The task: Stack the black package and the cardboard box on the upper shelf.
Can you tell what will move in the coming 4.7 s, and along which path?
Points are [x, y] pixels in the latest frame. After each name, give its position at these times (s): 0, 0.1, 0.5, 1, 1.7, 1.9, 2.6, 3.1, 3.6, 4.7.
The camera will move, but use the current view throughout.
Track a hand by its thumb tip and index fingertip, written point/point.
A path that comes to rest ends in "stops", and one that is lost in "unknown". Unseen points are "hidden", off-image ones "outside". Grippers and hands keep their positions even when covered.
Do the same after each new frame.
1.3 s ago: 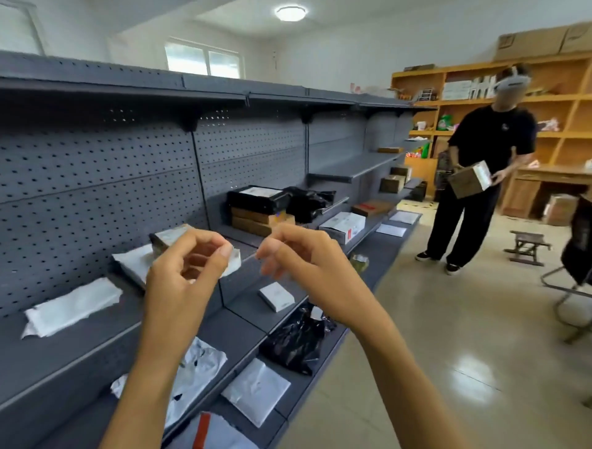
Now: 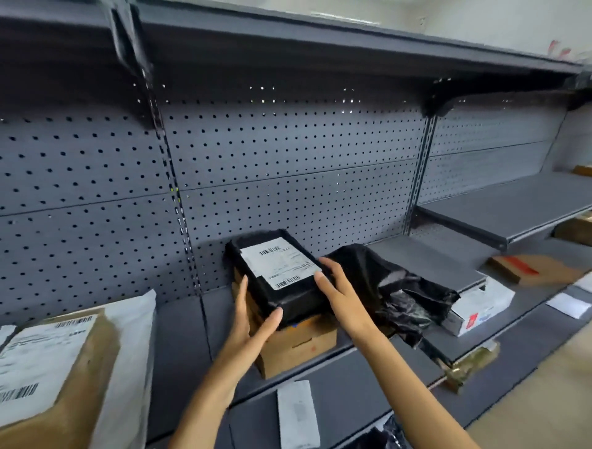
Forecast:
stack of black package and cardboard boxes: [282, 301] [288, 298] [296, 294] [297, 299] [298, 281] [306, 279] [470, 164] hidden outside outside
left hand: [283, 308]/[251, 270] [279, 294]/[256, 268] [278, 293]/[257, 282] [286, 286]/[258, 282] [294, 280]/[253, 268] [315, 284]/[254, 260] unknown
right hand: [313, 271]/[314, 258] [310, 268]/[309, 256] [319, 276]/[312, 266] [319, 269]/[309, 266] [333, 254]/[313, 243] [349, 253]/[325, 237] unknown

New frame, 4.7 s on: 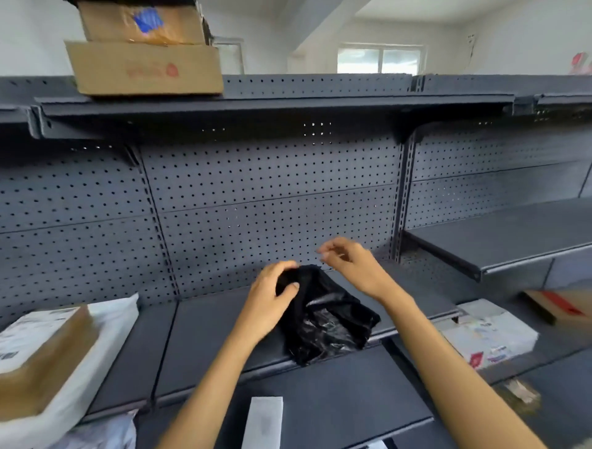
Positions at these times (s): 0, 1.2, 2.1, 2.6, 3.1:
crumpled black plastic package: [324, 313] [331, 272] outside [355, 5] [323, 24]
left hand: [298, 281]/[302, 265] [315, 252]/[292, 237] outside outside outside
right hand: [324, 255]/[318, 254] [335, 252]/[334, 233] outside outside outside/[306, 17]

